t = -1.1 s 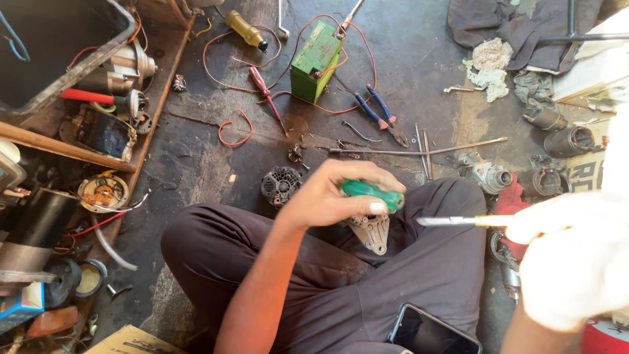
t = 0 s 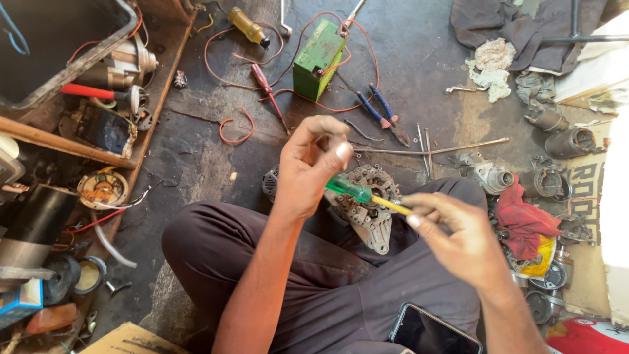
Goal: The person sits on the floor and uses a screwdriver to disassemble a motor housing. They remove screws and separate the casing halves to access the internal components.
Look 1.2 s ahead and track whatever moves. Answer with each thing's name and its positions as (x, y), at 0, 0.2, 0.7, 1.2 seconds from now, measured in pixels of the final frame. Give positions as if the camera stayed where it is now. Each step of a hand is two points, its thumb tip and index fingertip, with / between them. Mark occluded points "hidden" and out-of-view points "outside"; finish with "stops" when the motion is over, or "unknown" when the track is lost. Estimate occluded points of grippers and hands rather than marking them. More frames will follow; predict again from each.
green-handled screwdriver: (364, 195) (378, 213) (437, 174) (421, 188)
left hand: (349, 150)/(346, 129) (354, 147)/(363, 127) (383, 230)/(352, 171) (357, 217)/(383, 171)
right hand: (411, 223)/(409, 197) (390, 236)/(382, 214) (420, 195)/(427, 196) (397, 216)/(411, 209)

